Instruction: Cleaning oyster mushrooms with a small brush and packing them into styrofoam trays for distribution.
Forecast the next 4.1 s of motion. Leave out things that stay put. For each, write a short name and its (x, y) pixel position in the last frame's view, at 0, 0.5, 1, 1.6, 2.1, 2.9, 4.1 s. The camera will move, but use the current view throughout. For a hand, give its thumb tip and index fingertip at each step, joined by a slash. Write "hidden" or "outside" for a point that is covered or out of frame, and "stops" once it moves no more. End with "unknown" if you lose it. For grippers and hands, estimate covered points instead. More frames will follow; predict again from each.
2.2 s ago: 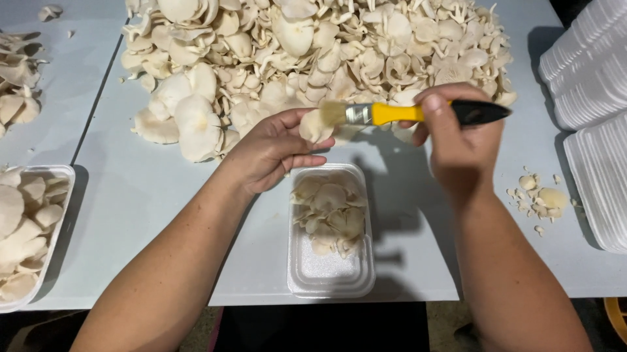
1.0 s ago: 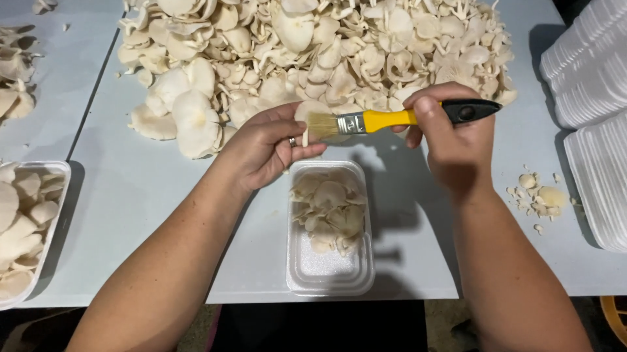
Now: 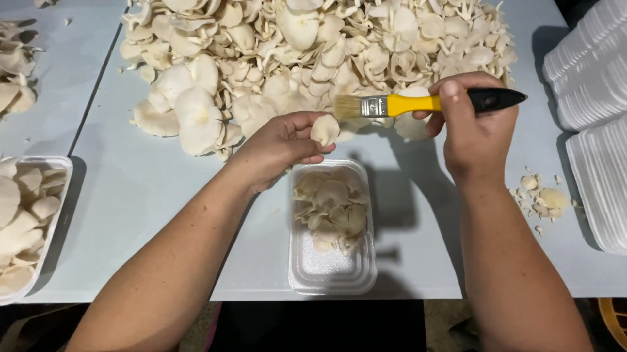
yellow and black paintbrush: (426, 104) (432, 92) (426, 90) (405, 111) (401, 108) (400, 105) (432, 82)
small round oyster mushroom: (324, 130) (319, 123) (317, 119) (317, 120) (323, 131) (305, 107) (311, 185)
left hand: (329, 149)/(338, 121) (314, 143)/(328, 112) (310, 137)/(320, 103) (311, 144)/(328, 111) (313, 154)/(335, 126) (306, 128)/(316, 96) (307, 181)/(314, 192)
right hand: (444, 86)/(436, 94) (456, 74)/(446, 82) (459, 68)/(440, 84) (434, 86)/(423, 93) (424, 91)/(415, 94) (419, 92)/(413, 92) (466, 66)/(455, 72)

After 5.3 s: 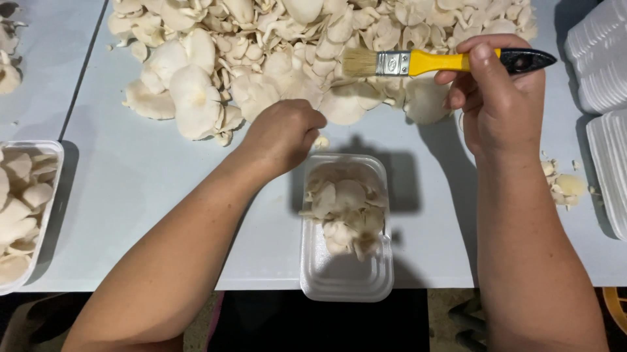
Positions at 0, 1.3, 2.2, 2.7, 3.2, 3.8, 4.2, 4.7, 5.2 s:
yellow and black paintbrush: (446, 63) (405, 91) (454, 64) (463, 60) (521, 40) (476, 56) (423, 80) (401, 84) (404, 87)
white styrofoam tray of small mushrooms: (346, 228) (346, 228) (346, 228) (348, 194) stops
tiny oyster mushroom piece: (320, 142) (313, 105) hidden hidden hidden hidden hidden hidden hidden
small thin-stemmed oyster mushroom: hidden hidden hidden hidden hidden (357, 79) (321, 79) (305, 65) (313, 83)
left hand: (306, 132)/(300, 145) (312, 114)/(314, 92) (334, 154)/(336, 165) (319, 131)/(323, 133) (338, 88)/(348, 70) (343, 83)/(343, 88) (303, 97)/(308, 85) (299, 90)/(309, 73) (307, 94)/(314, 85)
right hand: (478, 44)/(464, 52) (428, 74)/(423, 76) (486, 45)/(476, 53) (492, 42)/(484, 49) (543, 27)/(544, 32) (498, 40)/(492, 44) (433, 70)/(431, 69) (425, 73)/(414, 75) (436, 68)/(426, 70)

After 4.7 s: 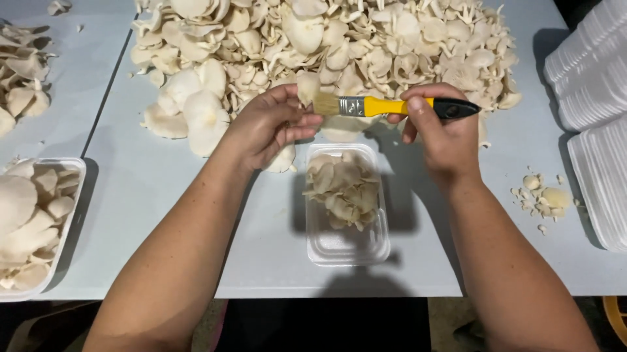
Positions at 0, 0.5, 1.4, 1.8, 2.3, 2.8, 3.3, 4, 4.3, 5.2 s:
yellow and black paintbrush: (394, 107) (396, 109) (427, 92) (433, 88) (433, 90) (432, 89) (418, 98) (410, 103) (395, 109) (413, 97)
small thin-stemmed oyster mushroom: (308, 90) (315, 105) (369, 215) (360, 217) (347, 219) (336, 221) stops
fan-shaped cream oyster mushroom: (268, 121) (268, 121) (268, 121) (268, 121) (268, 121) (268, 121) (270, 120) (296, 106) (301, 110) (303, 114)
left hand: (302, 112)/(311, 97) (310, 115)/(316, 107) (363, 213)/(366, 219) (350, 237)/(350, 240) (338, 214)/(353, 227) (259, 105)/(275, 100) (250, 117)/(260, 109) (271, 114)/(291, 106) (294, 127)/(295, 56) (296, 129)/(309, 87)
right hand: (414, 97)/(405, 98) (423, 93)/(415, 94) (444, 78)/(443, 80) (451, 75)/(448, 78) (447, 76)/(446, 79) (447, 77)/(445, 80) (430, 84)/(433, 86) (433, 93)/(424, 91) (415, 102)/(407, 102) (430, 93)/(423, 91)

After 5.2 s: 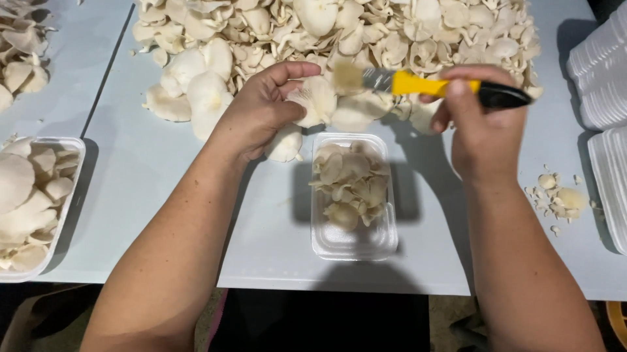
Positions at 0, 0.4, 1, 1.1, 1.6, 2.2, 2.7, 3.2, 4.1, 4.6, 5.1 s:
yellow and black paintbrush: (431, 87) (432, 87) (406, 101) (409, 97) (407, 97) (406, 101) (404, 97) (400, 101) (410, 100) (396, 108) (393, 107)
fan-shaped cream oyster mushroom: (313, 101) (310, 97) (323, 98) (325, 96) (332, 107) (324, 101) (329, 111) (327, 112) (320, 88) (315, 81) (314, 80)
left hand: (304, 117)/(320, 73) (303, 112)/(314, 66) (307, 95)/(315, 76) (309, 101)/(319, 79) (317, 129)/(333, 90) (308, 119)/(324, 86) (311, 127)/(333, 96) (309, 126)/(331, 98) (304, 112)/(316, 75) (301, 108)/(312, 70) (301, 106)/(310, 66)
right hand: (450, 84)/(442, 81) (449, 83)/(444, 80) (426, 95)/(419, 94) (430, 92)/(424, 91) (435, 82)/(426, 86) (430, 85)/(422, 90) (429, 86)/(422, 87) (424, 90)/(418, 90) (433, 93)/(427, 91) (415, 103)/(409, 102) (413, 104)/(406, 101)

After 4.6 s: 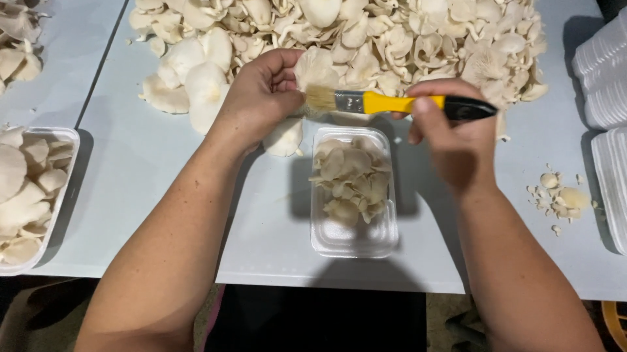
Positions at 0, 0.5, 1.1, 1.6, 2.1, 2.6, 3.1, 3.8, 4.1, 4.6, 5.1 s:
yellow and black paintbrush: (400, 104) (396, 102) (420, 88) (441, 74) (416, 87) (436, 78) (457, 73) stops
fan-shaped cream oyster mushroom: (316, 74) (316, 73) (319, 80) (324, 83) (311, 77) (308, 77) (312, 84) (347, 140) (333, 164) (336, 170) (330, 171)
left hand: (302, 102)/(313, 63) (302, 100)/(312, 59) (302, 103)/(316, 60) (304, 102)/(322, 66) (307, 104)/(327, 85) (309, 118)/(327, 87) (317, 94)/(326, 88) (353, 136)/(359, 135) (337, 125)/(354, 125) (344, 164)/(343, 169) (300, 127)/(307, 134)
right hand: (419, 99)/(413, 98) (417, 99)/(410, 97) (438, 92)/(433, 85) (459, 69)/(458, 66) (447, 78)/(436, 75) (469, 75)/(459, 70) (490, 63)/(480, 65) stops

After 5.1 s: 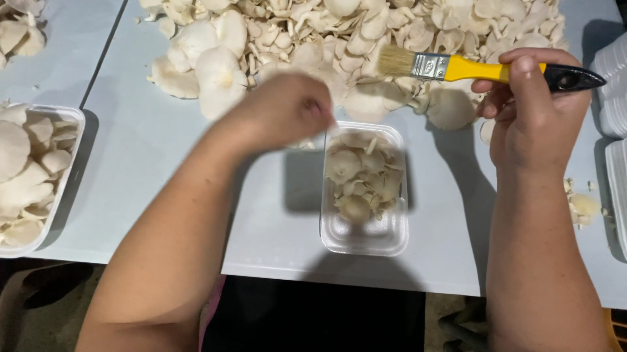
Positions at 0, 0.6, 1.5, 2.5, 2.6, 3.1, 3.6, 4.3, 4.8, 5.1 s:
yellow and black paintbrush: (486, 71) (481, 73) (441, 82) (420, 94) (404, 101) (420, 91) (427, 91) (440, 80) (469, 69) (425, 86)
broad white oyster mushroom: (300, 143) (308, 135) (331, 80) (341, 63) (343, 61) (338, 65) (340, 66) (331, 59) (336, 64) (338, 78)
left hand: (317, 119)/(323, 126) (285, 138)/(314, 134) (305, 96)/(332, 53) (309, 90)/(332, 34) (312, 90)/(335, 34) (319, 73)/(333, 35) (320, 59)/(328, 48) (294, 22)/(332, 36) (303, 28)/(330, 35) (315, 35)/(343, 47)
right hand: (524, 58)/(513, 62) (515, 59)/(505, 64) (468, 81)/(459, 76) (444, 103)/(435, 92) (426, 111)/(418, 99) (444, 95)/(437, 87) (448, 89)/(440, 83) (471, 80)/(459, 72) (491, 71)/(482, 64) (457, 85)/(446, 77)

